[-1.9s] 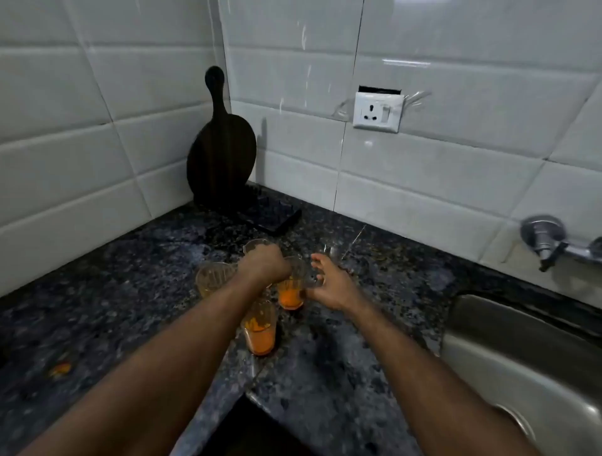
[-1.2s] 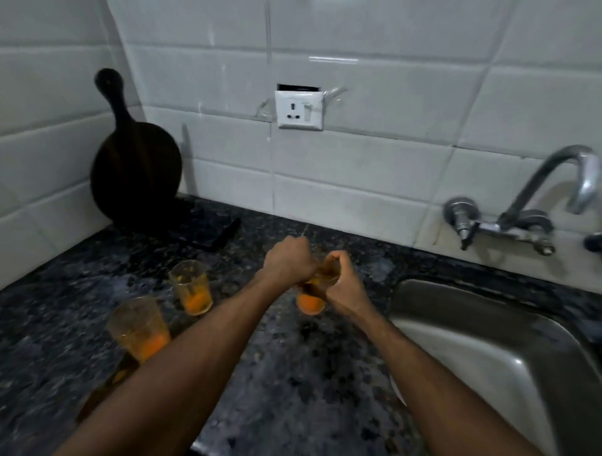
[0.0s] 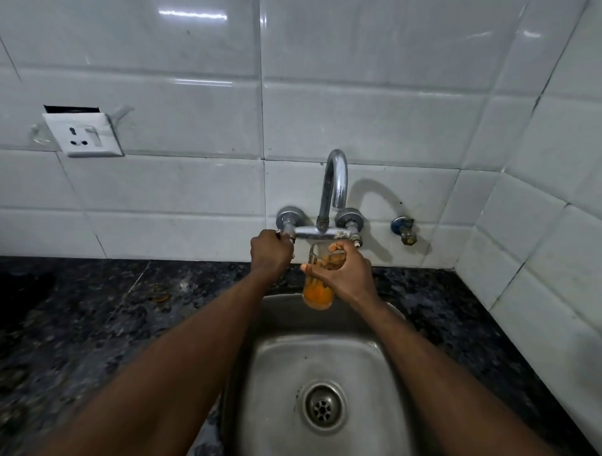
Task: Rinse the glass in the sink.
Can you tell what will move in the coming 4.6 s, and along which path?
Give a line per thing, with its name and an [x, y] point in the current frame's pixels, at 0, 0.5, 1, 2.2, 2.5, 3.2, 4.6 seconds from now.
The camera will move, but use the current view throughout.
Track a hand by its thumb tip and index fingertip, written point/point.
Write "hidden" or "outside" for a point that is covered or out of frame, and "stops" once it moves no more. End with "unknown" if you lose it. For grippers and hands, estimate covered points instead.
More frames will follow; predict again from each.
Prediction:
clear drinking glass: [320, 278] [320, 279] [312, 293] [314, 287] [308, 287] [308, 282] [306, 276]
left hand: [285, 230]/[287, 249] [297, 238]/[282, 254] [301, 277]/[322, 293] [301, 265]/[309, 276] [298, 260]/[304, 273] [292, 256]/[298, 271] [284, 255]/[294, 272]
right hand: [302, 266]/[329, 246] [301, 264]/[328, 244] [313, 297]/[310, 289] [334, 322]/[301, 305] [327, 317]/[301, 305] [328, 305]/[293, 296] [327, 291]/[303, 280]

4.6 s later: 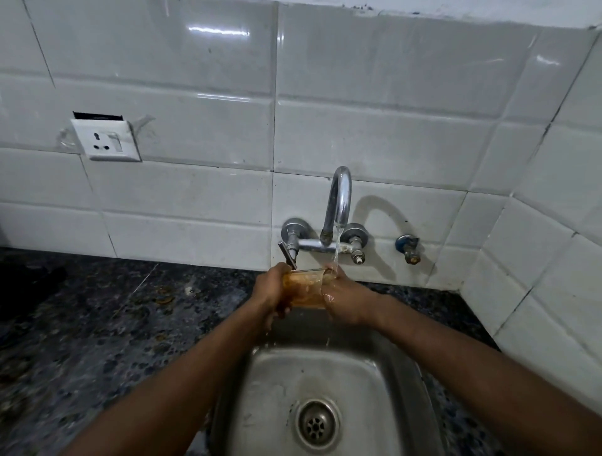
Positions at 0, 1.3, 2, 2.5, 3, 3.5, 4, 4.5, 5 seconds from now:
clear drinking glass: [306, 289] [309, 295] [313, 289] [308, 303] [323, 299] [306, 286] [314, 281] [307, 281] [309, 287]
left hand: [286, 266]/[295, 283] [296, 272]/[302, 287] [298, 262]/[303, 276] [305, 280]/[327, 303] [305, 269]/[303, 275] [290, 271]/[303, 286] [297, 260]/[301, 272] [295, 266]/[305, 279] [297, 270]/[308, 283]
right hand: [326, 305]/[303, 292] [326, 320]/[313, 309] [324, 312]/[304, 308] [301, 278]/[315, 295] [318, 271]/[319, 285] [325, 257]/[317, 282] [325, 249]/[319, 266] [314, 252]/[318, 279] [309, 251]/[311, 274]

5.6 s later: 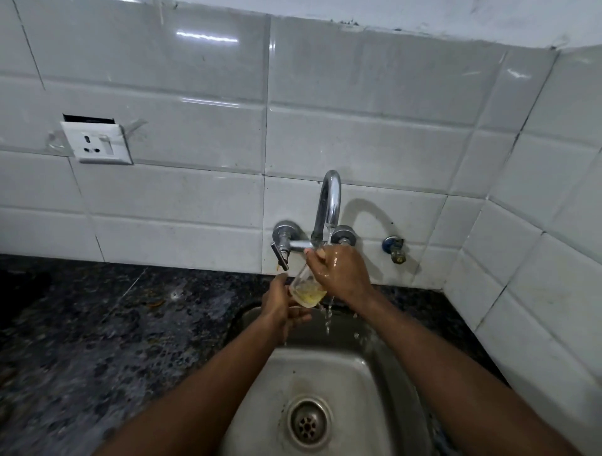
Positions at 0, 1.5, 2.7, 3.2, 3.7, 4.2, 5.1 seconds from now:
left hand: [288, 274]/[308, 290] [289, 262]/[305, 280] [292, 263]/[309, 280] [293, 264]/[304, 275] [302, 254]/[300, 266] [311, 251]/[307, 265] [309, 254]/[304, 273]
right hand: [307, 247]/[314, 267] [291, 264]/[298, 277] [299, 250]/[307, 268] [313, 258]/[309, 277] [302, 313]/[305, 272] [301, 311]/[304, 275] [308, 307]/[313, 267]

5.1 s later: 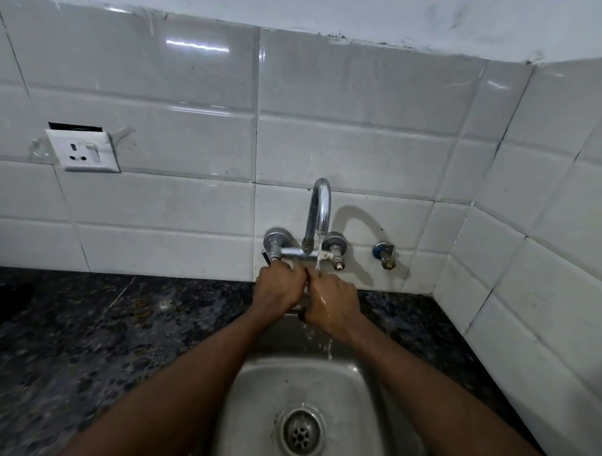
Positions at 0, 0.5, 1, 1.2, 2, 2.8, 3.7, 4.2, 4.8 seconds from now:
clear drinking glass: [304, 297] [309, 295] [309, 297] [305, 273] [301, 281] [300, 285] [302, 288] [304, 284] [318, 283]
left hand: [300, 261]/[296, 281] [313, 268]/[308, 280] [310, 254]/[308, 277] [285, 247]/[308, 269] [282, 257]/[291, 271] [296, 255]/[294, 259] [293, 254]/[295, 263] [290, 247]/[300, 264] [286, 281]/[302, 296]
right hand: [300, 314]/[304, 274] [301, 318]/[305, 287] [296, 311]/[308, 272] [287, 297]/[308, 246] [312, 252]/[313, 262] [300, 307]/[299, 272] [306, 303]/[304, 261] [292, 311]/[297, 245] [295, 289]/[322, 255]

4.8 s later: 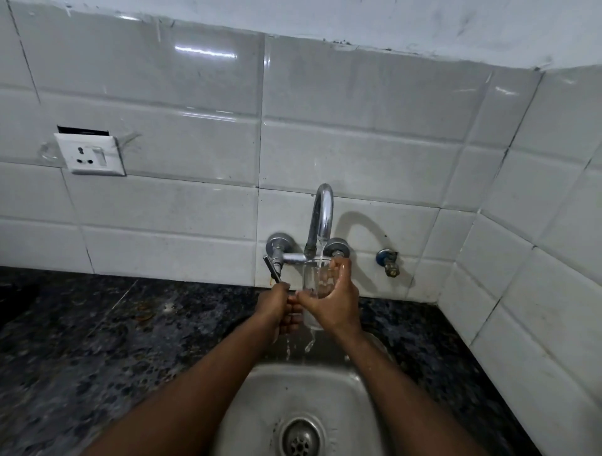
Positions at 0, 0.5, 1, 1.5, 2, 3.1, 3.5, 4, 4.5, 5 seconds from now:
clear drinking glass: [319, 290] [313, 290] [296, 293] [296, 296] [293, 299] [312, 304] [290, 300] [308, 301] [314, 303] [298, 298]
left hand: [287, 288]/[303, 303] [294, 281]/[315, 293] [285, 264]/[288, 275] [280, 272]/[288, 291] [276, 285]/[290, 303] [314, 269]/[306, 275] [283, 287]/[297, 300] [270, 296]/[279, 303] [277, 259]/[275, 270] [287, 284]/[312, 302]
right hand: [296, 295]/[323, 261] [291, 281]/[321, 274] [309, 319]/[278, 293] [310, 310]/[285, 292] [293, 321]/[280, 312] [319, 290]/[301, 300] [286, 276]/[292, 298] [298, 269]/[314, 287] [299, 274]/[317, 289] [298, 266]/[309, 289]

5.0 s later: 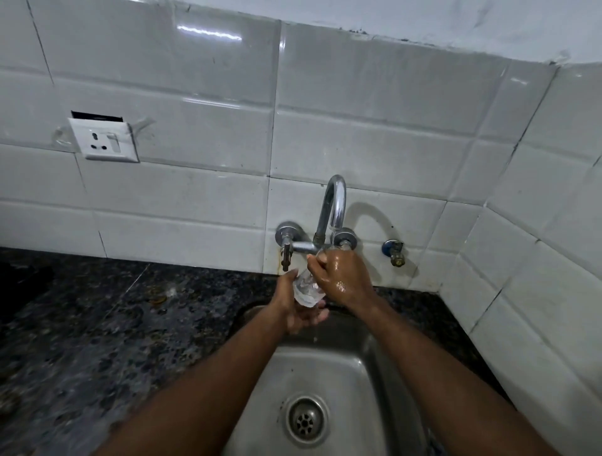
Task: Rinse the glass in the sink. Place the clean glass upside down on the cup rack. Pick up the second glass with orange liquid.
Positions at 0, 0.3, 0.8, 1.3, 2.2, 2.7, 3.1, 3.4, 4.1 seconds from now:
clear drinking glass: [310, 285] [308, 284] [261, 291] [138, 261] outside outside stops
clear drinking glass: hidden hidden outside outside outside outside outside outside [78, 324]
left hand: [298, 271]/[321, 289] [292, 254]/[292, 270] [269, 244]/[251, 268] [97, 266]/[83, 274] outside outside outside outside [73, 289]/[58, 309]
right hand: [310, 254]/[320, 277] [316, 263]/[318, 281] [244, 299]/[254, 271] [114, 277]/[137, 251] outside outside outside outside [40, 336]/[77, 289]

